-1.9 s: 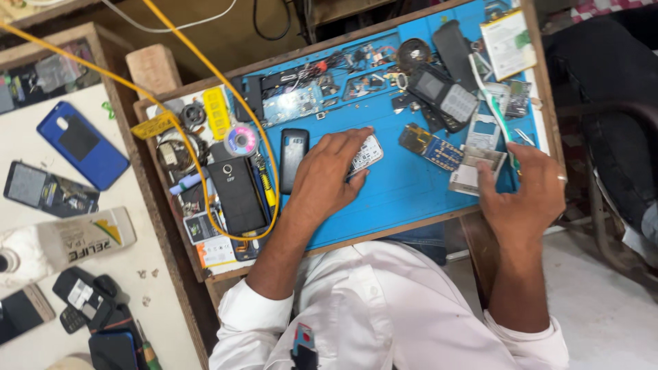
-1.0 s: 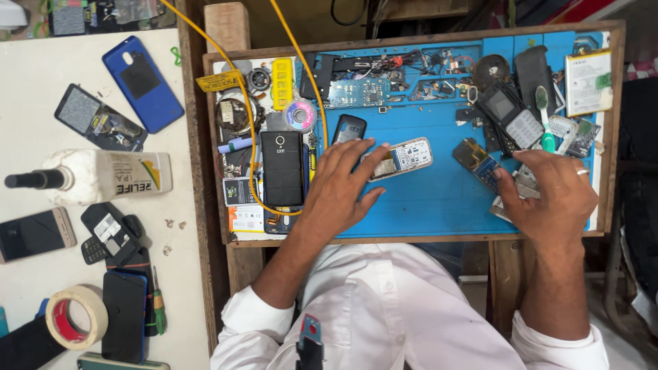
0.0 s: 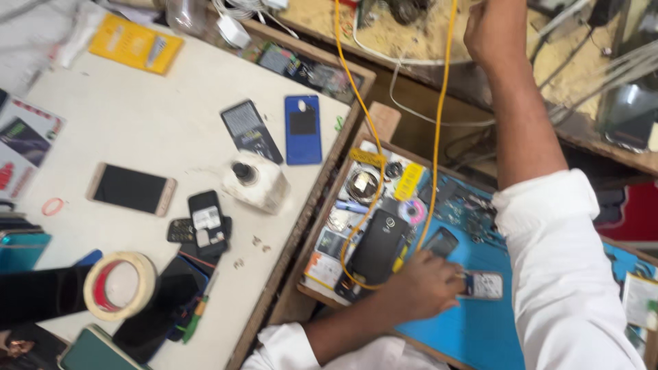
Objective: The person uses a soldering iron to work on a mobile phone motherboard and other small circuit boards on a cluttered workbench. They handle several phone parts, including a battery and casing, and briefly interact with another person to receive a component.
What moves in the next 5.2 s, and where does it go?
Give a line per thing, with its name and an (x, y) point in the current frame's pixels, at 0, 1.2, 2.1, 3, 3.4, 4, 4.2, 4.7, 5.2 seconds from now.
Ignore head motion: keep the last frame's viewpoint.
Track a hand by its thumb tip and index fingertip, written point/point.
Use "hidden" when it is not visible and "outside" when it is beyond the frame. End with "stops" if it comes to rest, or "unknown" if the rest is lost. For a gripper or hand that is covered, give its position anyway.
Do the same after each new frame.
white opened phone body: (476, 285) (482, 258) (495, 257) (509, 266) stops
yellow soldering iron: hidden outside outside (568, 367) (565, 363) (561, 363) (563, 365) (561, 362) (563, 367)
left hand: (453, 307)/(459, 286) (466, 280)/(467, 257) (472, 285)/(475, 258) (478, 293)/(486, 274) (480, 295)/(489, 277) stops
right hand: (481, 11)/(479, 4) outside outside (550, 346)/(567, 346) (544, 340)/(561, 338) (537, 340)/(555, 338) stops

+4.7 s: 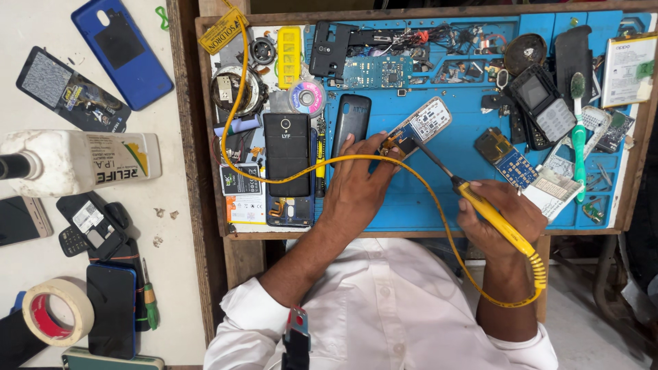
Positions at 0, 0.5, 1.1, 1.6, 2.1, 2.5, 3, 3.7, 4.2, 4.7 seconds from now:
yellow soldering iron: (484, 208) (487, 211) (485, 207) (489, 211) (485, 207) (486, 207) (490, 211) (504, 207) (497, 209) (495, 209)
right hand: (460, 195)/(477, 187) (460, 195)/(477, 188) (461, 194)/(480, 186) (462, 195)/(481, 186) (460, 194)/(479, 186) (463, 193)/(481, 185) (462, 193)/(482, 186) (478, 192)/(496, 182) (469, 194)/(489, 186) (468, 192)/(490, 184)

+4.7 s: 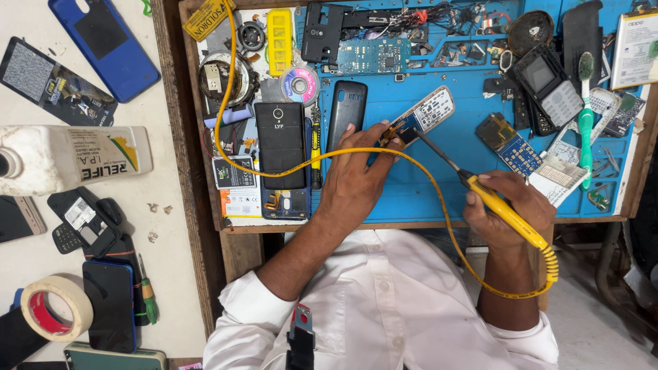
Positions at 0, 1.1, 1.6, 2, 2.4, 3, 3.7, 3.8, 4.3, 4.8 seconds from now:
white opened phone body: (418, 118) (419, 114) (418, 114) (419, 114) (419, 115) (418, 114) (418, 113) (416, 113) (406, 107) (406, 107)
yellow soldering iron: (493, 201) (495, 201) (488, 202) (490, 199) (488, 199) (485, 198) (572, 216) (587, 226) (641, 237) (636, 235)
left hand: (396, 161)/(402, 141) (397, 162)/(399, 141) (397, 161)/(399, 141) (396, 160)/(399, 142) (397, 160)/(399, 143) (396, 160)/(398, 144) (397, 158)/(396, 138) (397, 158)/(395, 133) (436, 237)/(432, 226) (500, 149)/(522, 126)
right hand: (466, 184)/(488, 176) (469, 185)/(487, 179) (465, 183)/(484, 176) (463, 184)/(480, 177) (463, 183)/(482, 175) (464, 181)/(482, 173) (556, 214)/(587, 200) (572, 221)/(605, 210) (649, 227)/outside (643, 228)/(656, 220)

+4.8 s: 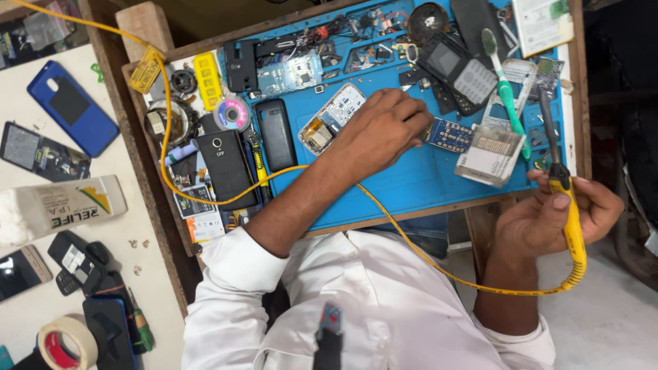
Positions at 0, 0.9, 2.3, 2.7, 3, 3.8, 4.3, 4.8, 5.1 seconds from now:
white opened phone body: (332, 118) (332, 118) (332, 118) (332, 118) (332, 118) (318, 124) (297, 124) stops
yellow soldering iron: (565, 206) (522, 204) (514, 203) (515, 204) (516, 202) (517, 199) (513, 203) (437, 227) (433, 226)
blue phone circuit board with screen: (440, 134) (331, 125) (356, 143) (362, 145) (358, 141) (383, 151) (368, 165) (362, 150) (365, 150)
left hand: (419, 147)/(430, 121) (298, 151)/(322, 134) (327, 156)/(344, 145) (334, 156)/(348, 155) (319, 153)/(346, 142) (347, 183)/(366, 151) (350, 198)/(340, 157) (350, 187)/(343, 157) (351, 187)/(343, 163)
right hand: (565, 197)/(584, 186) (518, 200)/(534, 188) (509, 193)/(526, 182) (510, 194)/(527, 182) (510, 192)/(528, 181) (510, 190)/(527, 179) (498, 196)/(519, 178) (416, 213)/(428, 204) (411, 211)/(423, 202)

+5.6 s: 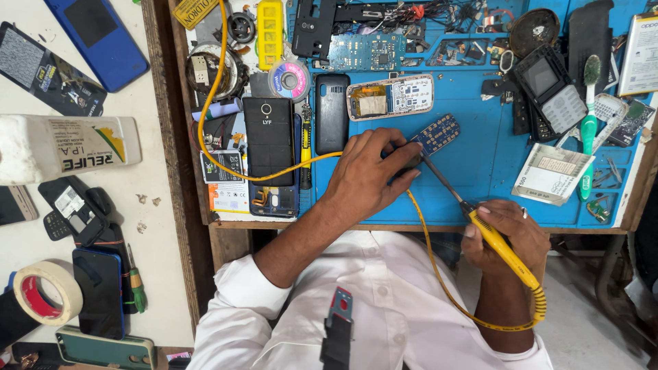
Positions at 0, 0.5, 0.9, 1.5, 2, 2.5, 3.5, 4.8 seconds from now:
yellow soldering iron: (490, 235) (489, 234) (489, 232) (491, 232) (493, 235) (502, 239) (507, 235) (559, 165)
blue phone circuit board with screen: (429, 141) (431, 141) (431, 141) (432, 141) (431, 141) (431, 142) (428, 144) (415, 138)
left hand: (414, 176)/(418, 152) (414, 175)/(420, 150) (415, 175)/(420, 150) (416, 175)/(421, 150) (415, 175)/(420, 151) (415, 175)/(420, 151) (414, 176)/(418, 151) (396, 194)/(405, 186)
right hand: (471, 215)/(485, 210) (470, 214)/(484, 209) (470, 212)/(484, 207) (471, 211)/(483, 206) (471, 213)/(486, 209) (482, 221)/(495, 212) (487, 220)/(503, 210) (579, 165)/(558, 165)

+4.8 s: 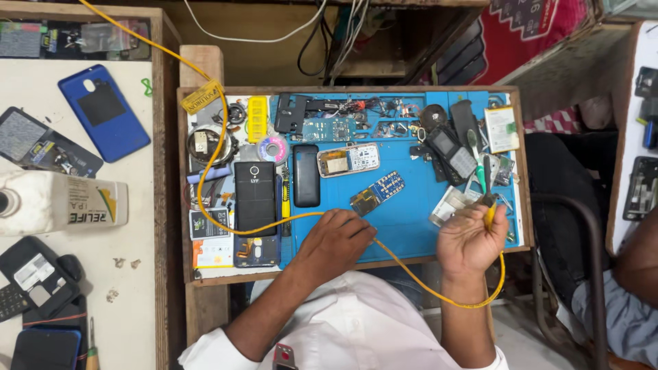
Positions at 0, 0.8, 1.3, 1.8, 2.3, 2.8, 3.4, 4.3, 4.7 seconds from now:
yellow soldering iron: (490, 211) (451, 176) (413, 122) (415, 149) (449, 174) (599, 202) (596, 183) (561, 179) (528, 173)
round dark flux tin: (434, 116) (434, 116) (434, 116) (434, 116) (434, 116) (434, 116) (434, 116) (425, 88) (449, 99)
left hand: (366, 242)/(373, 234) (371, 271)/(364, 266) (363, 278)/(353, 270) (366, 284)/(357, 277) (370, 280)/(363, 269) (377, 259)/(364, 248) (419, 126)/(457, 96) (424, 106)/(449, 65) (452, 123)/(475, 55)
right hand: (505, 209)/(489, 210) (465, 174)/(447, 178) (430, 119)/(413, 120) (429, 144)/(410, 142) (465, 170)/(448, 165) (612, 215)/(598, 208) (618, 194)/(600, 187) (574, 189)/(562, 183) (549, 180)/(533, 174)

